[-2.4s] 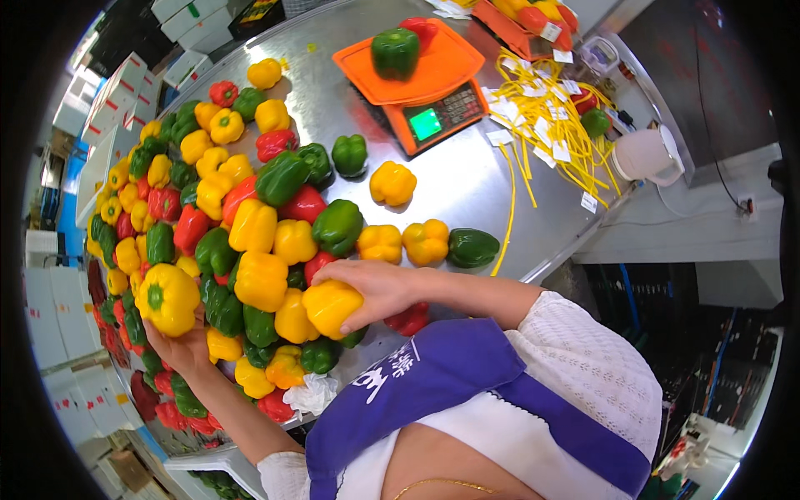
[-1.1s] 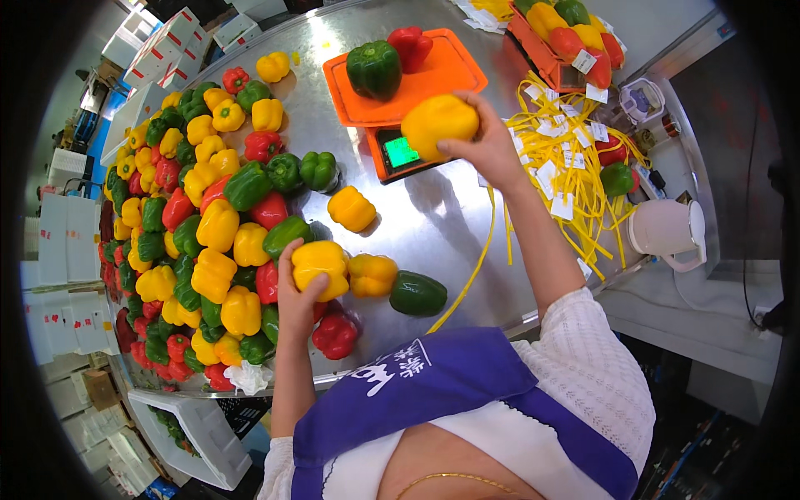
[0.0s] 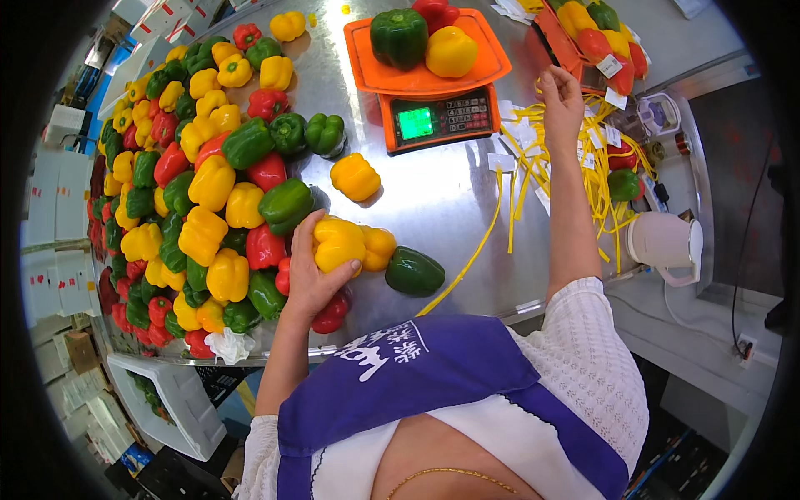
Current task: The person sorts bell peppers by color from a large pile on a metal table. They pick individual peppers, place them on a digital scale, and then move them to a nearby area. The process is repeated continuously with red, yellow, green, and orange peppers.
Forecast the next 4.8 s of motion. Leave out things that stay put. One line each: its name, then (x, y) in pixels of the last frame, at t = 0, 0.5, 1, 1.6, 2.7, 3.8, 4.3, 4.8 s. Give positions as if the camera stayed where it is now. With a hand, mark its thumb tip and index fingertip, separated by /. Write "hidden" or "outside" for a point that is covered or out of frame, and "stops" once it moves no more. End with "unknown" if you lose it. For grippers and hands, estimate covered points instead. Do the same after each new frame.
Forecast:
yellow bell pepper: (451, 52) (451, 52) (451, 52) (451, 57) (457, 35) (457, 35) (458, 32) (453, 30)
yellow bell pepper: (339, 245) (336, 244) (337, 186) (337, 186) (337, 186) hidden (366, 196) (359, 196)
large green bell pepper: (399, 39) (399, 39) (399, 39) (400, 37) (409, 18) stops
red bell pepper: (435, 14) (435, 14) (435, 14) (434, 13) (463, 6) stops
small yellow bell pepper: (355, 177) (355, 177) (355, 177) (355, 177) (381, 153) (399, 193) stops
left hand: (355, 263)/(322, 215) (353, 262)/(321, 213) (355, 169)/(326, 115) (426, 68)/(365, 22) (395, 169)/(376, 128) (394, 218)/(383, 190) (385, 212)/(375, 185) (374, 210)/(366, 184)
right hand: (544, 74)/(548, 68) (409, 187)/(411, 173) (496, 66)/(503, 47) (449, 8)/(444, 4) outside (440, 145)/(440, 116) (442, 48)/(451, 38) (441, 52)/(452, 11)

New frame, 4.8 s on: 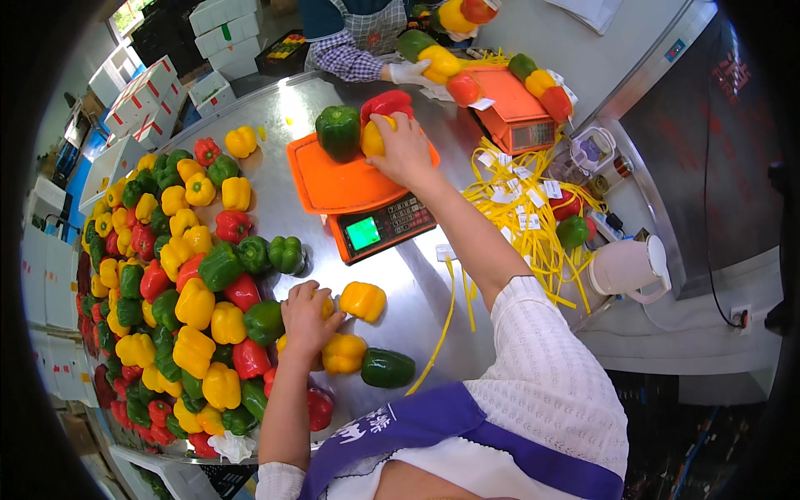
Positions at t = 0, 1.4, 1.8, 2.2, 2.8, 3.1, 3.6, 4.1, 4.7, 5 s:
yellow bell pepper: (379, 136) (419, 112) stops
yellow bell pepper: (324, 307) (315, 301) (313, 301) (315, 297) (308, 295) (300, 307) (292, 316) (358, 168) (334, 196) (334, 196)
large green bell pepper: (339, 132) (339, 132) (322, 134) (401, 79) (391, 91) (384, 99) stops
orange-yellow bell pepper: (344, 354) (344, 354) (344, 354) (344, 354) (344, 354) (344, 354) (344, 354) (349, 347) (293, 362) (278, 376)
left hand: (340, 317)/(329, 295) (323, 307)/(315, 292) (322, 306)/(313, 292) (323, 306)/(315, 291) (324, 300)/(314, 285) (309, 299)/(296, 280) (274, 300)/(271, 278) (352, 362)/(352, 335) (290, 372)/(267, 343) (264, 384)/(255, 356)
right hand: (373, 159)/(376, 117) (419, 121)/(424, 93) (329, 153)/(319, 114) (394, 83)/(410, 59) (351, 133)/(343, 112) (346, 273)/(328, 250) (326, 305)/(300, 246) (363, 166)/(369, 121) (371, 380)/(350, 341) (333, 372)/(316, 337)

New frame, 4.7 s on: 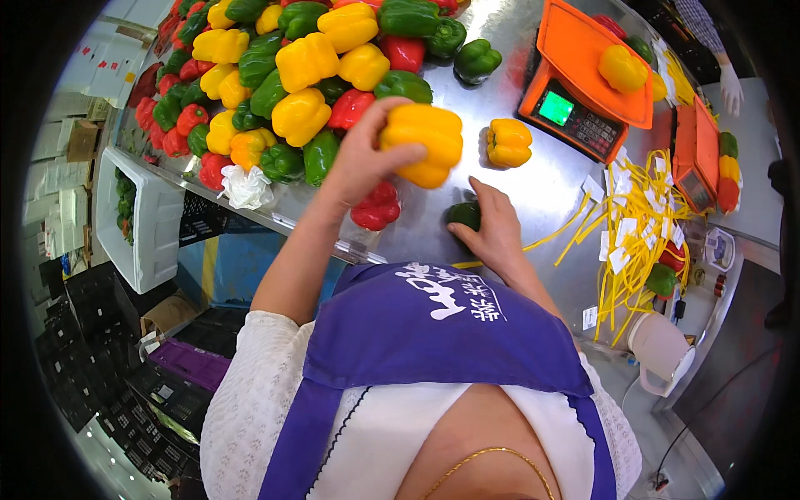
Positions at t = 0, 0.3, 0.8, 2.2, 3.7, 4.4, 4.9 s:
yellow bell pepper: (622, 69) (622, 69) (631, 70) (369, 142) (329, 148) stops
orange-yellow bell pepper: (422, 144) (397, 143) (465, 166) (595, 61) stops
green bell pepper: (404, 89) (404, 89) (404, 89) (404, 89) (635, 83) stops
left hand: (418, 148)/(411, 107) (382, 136)/(388, 106) (468, 184)/(466, 123) (271, 129)/(273, 124) (291, 132)/(289, 109) (303, 125)/(306, 100) (259, 122)/(258, 105)
right hand: (453, 225)/(472, 176) (434, 187)/(449, 145) (603, 76)/(637, 62) (384, 176)/(396, 130) (625, 81)/(664, 86) (473, 128)/(497, 95) (456, 145)/(470, 124)

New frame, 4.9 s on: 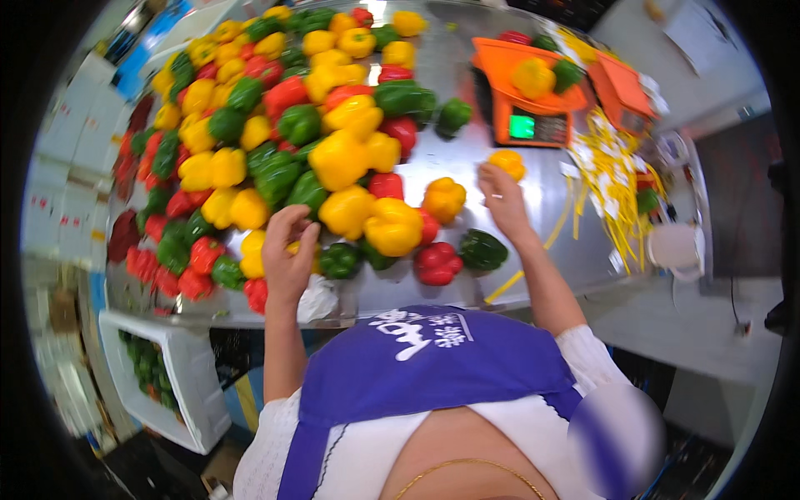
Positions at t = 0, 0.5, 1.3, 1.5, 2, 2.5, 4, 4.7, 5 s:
small yellow bell pepper: (506, 165) (506, 165) (506, 165) (506, 165) (506, 165) (506, 165) (506, 165) (504, 166) (466, 176)
orange-red bell pepper: (349, 95) (349, 95) (347, 107) (347, 108) (344, 104) (440, 105) (529, 49) stops
left hand: (312, 228)/(306, 212) (272, 134)/(265, 122) (365, 102)/(363, 91) (366, 110)/(360, 100) (364, 94)/(358, 76) (417, 101)/(414, 83) (416, 212)/(408, 179) (366, 203)/(353, 185) (359, 200)/(337, 174)
right hand: (473, 187)/(475, 167) (459, 202)/(461, 179) (452, 188)/(450, 181) (449, 188)/(447, 182) (466, 186)/(464, 177) (459, 130)/(473, 86) (520, 223)/(527, 201) (495, 177)/(511, 146) (462, 192)/(466, 159)

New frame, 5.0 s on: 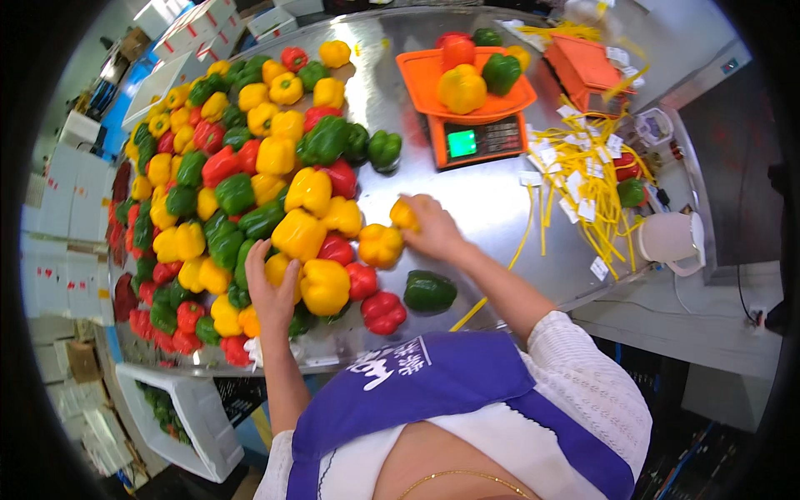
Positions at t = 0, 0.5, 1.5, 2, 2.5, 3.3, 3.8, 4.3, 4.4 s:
small yellow bell pepper: (405, 214) (412, 218) (385, 202) stops
orange-yellow bell pepper: (461, 89) (461, 89) (461, 89) (461, 89) (454, 86) (494, 228) (426, 249) (424, 249) (420, 252)
large yellow bell pepper: (298, 234) (312, 224) (297, 221) (375, 201) (424, 126) (466, 86) stops
left hand: (294, 262)/(270, 240) (326, 244)/(290, 204) (305, 258)/(266, 199) (396, 235)/(358, 173) (430, 139)/(400, 106) (419, 132)/(387, 88) (340, 236)/(309, 205) (352, 233)/(330, 202) (352, 237)/(330, 206)
right hand: (407, 229)/(407, 193) (406, 219)/(408, 189) (360, 218)/(353, 174) (392, 197)/(385, 157) (452, 99)/(468, 68) (494, 238)/(503, 210) (432, 270)/(428, 236) (431, 275)/(425, 233) (429, 275)/(423, 233)

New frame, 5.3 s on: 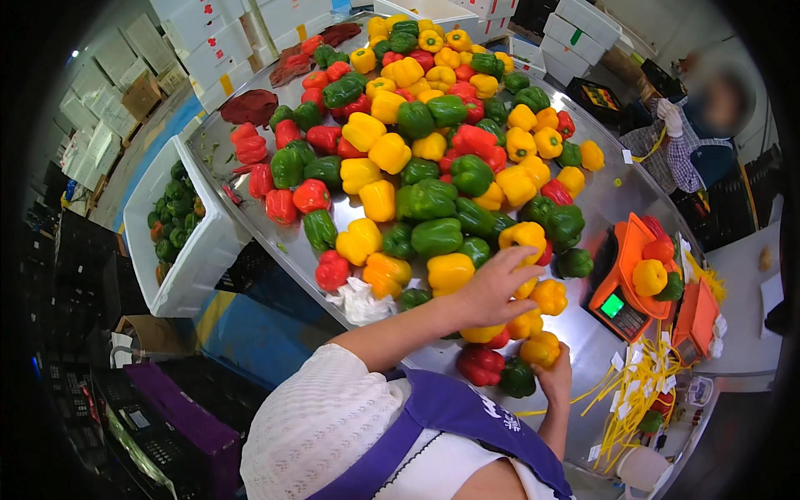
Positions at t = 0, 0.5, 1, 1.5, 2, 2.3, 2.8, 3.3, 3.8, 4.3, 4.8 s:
orange-red bell pepper: (658, 251) (658, 251) (658, 251) (658, 251) (658, 251) (658, 251) (656, 241) (698, 275) (560, 360) (566, 340) (562, 307)
long red bell pepper: hidden hidden hidden (288, 136) (337, 88) (550, 195) (644, 236) stops
left hand: (530, 305)/(540, 270) (397, 168)/(388, 142) (346, 100)/(323, 83) (282, 133)/(273, 122) (311, 83)/(330, 82) (535, 171)/(549, 161) (646, 234)/(640, 211) (664, 218)/(649, 198) (558, 271)/(590, 237) (563, 334)/(588, 285) (564, 330)/(581, 282)
right hand: (532, 366)/(557, 342) (541, 373)/(563, 348) (544, 375)/(564, 347) (527, 360)/(555, 338) (589, 341)/(607, 327) (657, 280)/(668, 272) (648, 248)/(659, 230) (694, 284)/(709, 269) (574, 374)/(581, 342) (573, 357)/(587, 321) (580, 342)/(592, 312)

